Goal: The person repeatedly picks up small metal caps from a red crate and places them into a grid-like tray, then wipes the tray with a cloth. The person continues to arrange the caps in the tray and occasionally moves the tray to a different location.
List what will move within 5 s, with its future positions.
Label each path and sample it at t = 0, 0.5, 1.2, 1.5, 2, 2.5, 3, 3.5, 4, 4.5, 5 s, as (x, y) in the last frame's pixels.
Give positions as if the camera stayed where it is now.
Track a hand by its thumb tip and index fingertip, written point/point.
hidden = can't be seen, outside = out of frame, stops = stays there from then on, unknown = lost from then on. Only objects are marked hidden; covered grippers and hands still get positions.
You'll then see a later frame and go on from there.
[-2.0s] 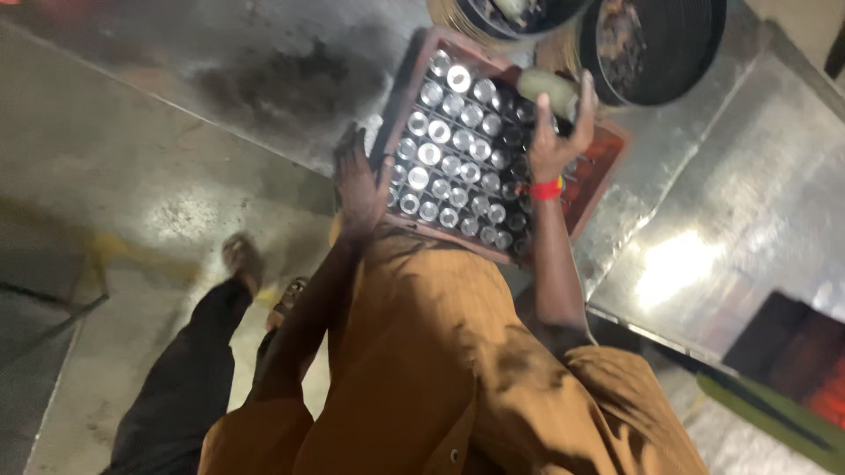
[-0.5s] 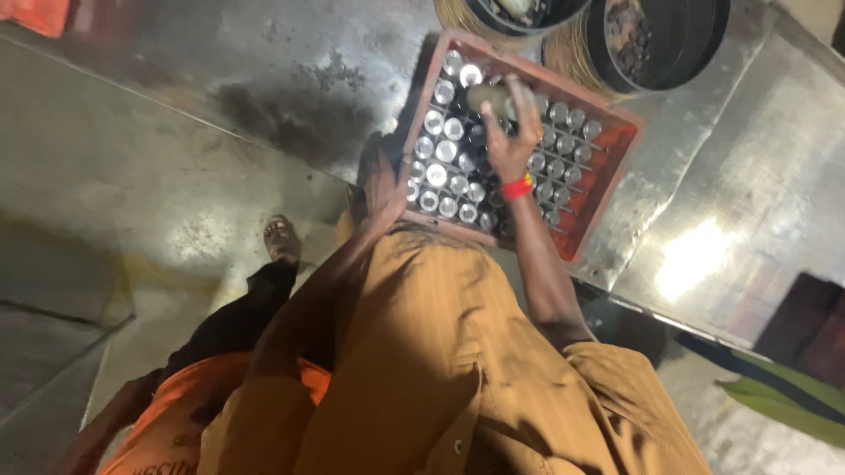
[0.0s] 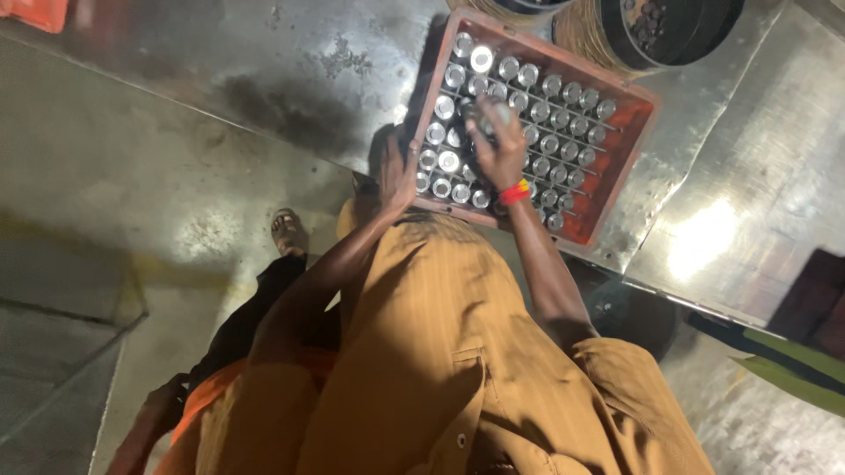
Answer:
pale cylindrical tapping tool: (488, 119) (478, 138) (471, 164) (461, 132) (447, 176) (480, 174) (458, 155) (473, 166) (502, 203) (529, 132) (537, 101)
left hand: (415, 141)/(394, 127) (406, 138)/(400, 128) (403, 133)/(395, 125) (403, 134)/(400, 126) (402, 135)/(398, 124) stops
right hand: (472, 126)/(483, 100) (468, 144)/(480, 130) (458, 173)/(472, 156) (452, 142)/(466, 120) (441, 188)/(442, 179) (469, 187)/(484, 172) (441, 170)/(448, 153) (464, 177)/(475, 154) (487, 209)/(503, 190) (521, 143)/(554, 124) (526, 101)/(556, 72)

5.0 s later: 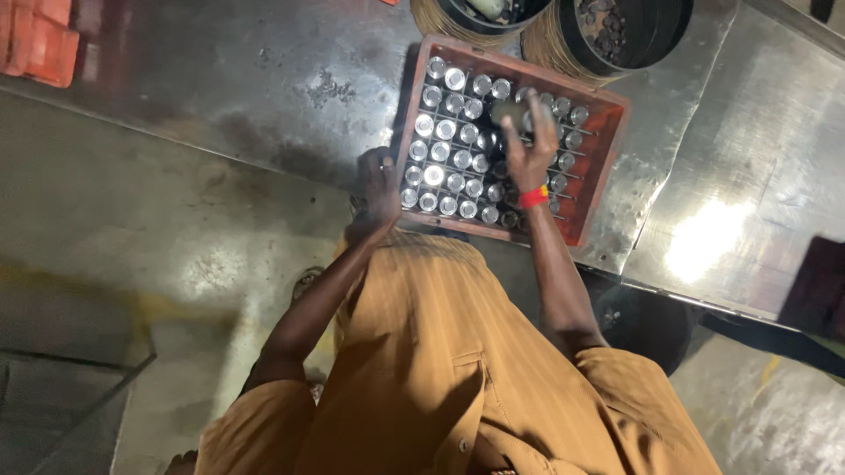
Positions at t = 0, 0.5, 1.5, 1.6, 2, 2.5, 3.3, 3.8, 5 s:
reddish-brown crate of metal caps: (507, 141) (506, 144) (484, 153) (483, 152) stops
pale cylindrical tapping tool: (515, 113) (494, 57) (626, 5) (599, 22) (581, 35) (585, 46) stops
left hand: (387, 157)/(386, 147) (403, 156)/(388, 139) (408, 95)/(382, 106) (407, 93)/(382, 107) (404, 91)/(381, 110) (411, 89)/(384, 106) (412, 96)/(386, 117) (413, 99)/(392, 111) (410, 91)/(384, 105)
right hand: (506, 116)/(531, 86) (479, 70)/(501, 44) (589, 2)/outside (567, 29)/outside (557, 48)/(554, 12) (591, 5)/outside (579, 139)/(584, 146) (577, 136)/(579, 160) (576, 131)/(573, 155)

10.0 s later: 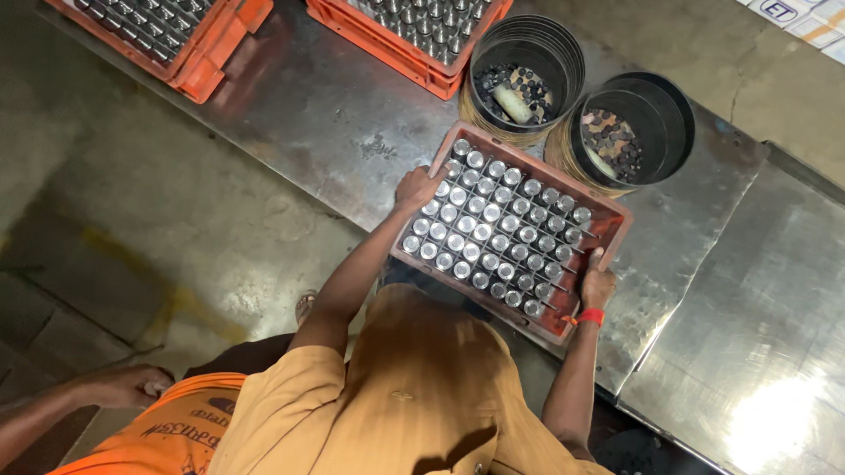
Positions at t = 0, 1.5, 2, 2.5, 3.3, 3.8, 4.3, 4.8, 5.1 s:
reddish-brown crate of metal caps: (510, 232) (511, 232) (505, 231) (506, 233) (510, 232) (509, 230) (512, 231) (497, 232) (480, 228)
left hand: (456, 163)/(430, 176) (454, 173)/(434, 176) (448, 170)/(431, 176) (448, 170)/(432, 172) (453, 170)/(433, 173) (456, 169)/(435, 177) (454, 171)/(434, 172) (445, 168)/(419, 175) (426, 169)/(405, 171)
right hand: (598, 238)/(593, 263) (687, 300)/(672, 290) (680, 333)/(656, 316) (670, 331)/(643, 315) (683, 329)/(653, 314) (647, 264)/(628, 260) (596, 243)/(589, 264) (590, 247)/(576, 258) (573, 246)/(569, 250)

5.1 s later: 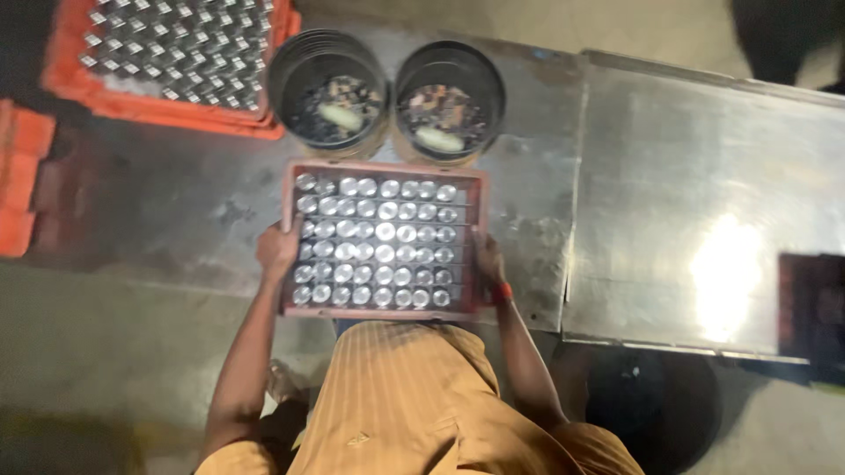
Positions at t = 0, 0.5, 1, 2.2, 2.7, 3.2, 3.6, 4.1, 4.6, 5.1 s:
reddish-brown crate of metal caps: (383, 240) (397, 237) (381, 242) (460, 265) (628, 277) (715, 290) (731, 298) (682, 301) stops
left hand: (304, 210)/(289, 219) (297, 215)/(276, 223) (309, 214)/(300, 221) (344, 264)/(339, 270) (476, 266)/(454, 265) (616, 269)/(581, 267) (538, 251)/(534, 249) (357, 271)/(322, 275) (366, 261)/(315, 254) (366, 262)/(314, 256)
right hand: (470, 217)/(472, 220) (464, 224)/(468, 228) (463, 225)/(464, 228) (500, 271)/(506, 283) (627, 259)/(626, 268) (728, 272)/(728, 298) (727, 236)/(752, 234) (544, 205)/(517, 208) (348, 194)/(309, 214) (336, 187)/(315, 209)

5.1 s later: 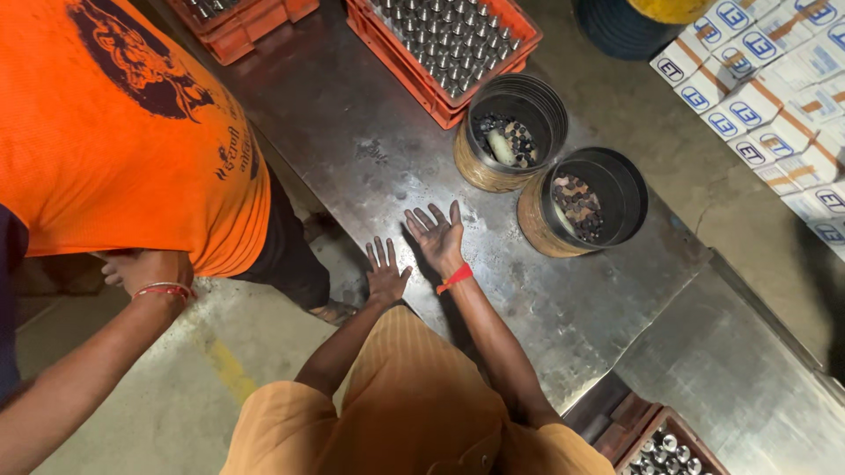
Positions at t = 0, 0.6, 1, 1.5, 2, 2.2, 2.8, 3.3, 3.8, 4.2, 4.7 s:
pale cylindrical tapping tool: (561, 218) (561, 218) (561, 218) (561, 218) (561, 218) (561, 218) (554, 230) (580, 236) (587, 235) stops
round black and tan tub: (586, 201) (586, 201) (586, 201) (586, 201) (588, 198) (588, 198) (581, 224) (605, 217) stops
round ribbed black and tan tub: (512, 131) (512, 131) (512, 131) (512, 131) (512, 131) (512, 131) (491, 160) (535, 141) (534, 145) (537, 139) (537, 139)
left hand: (419, 261)/(389, 224) (418, 260)/(388, 225) (418, 261)/(387, 225) (419, 258)/(386, 218) (414, 234)/(398, 212) (473, 182)/(483, 143) (460, 220)/(476, 213) (505, 187)/(526, 186) (502, 192)/(521, 188) (435, 197)/(441, 187) (301, 199)/(301, 190)
right hand: (459, 188)/(425, 192) (458, 191)/(438, 189) (405, 245)/(439, 207) (476, 253)/(505, 224) (522, 226)/(561, 206) (534, 221)/(561, 212) (530, 263)/(539, 264) (569, 259)/(587, 259) (575, 258)/(595, 256) (483, 214)/(498, 199) (503, 58)/(525, 87)

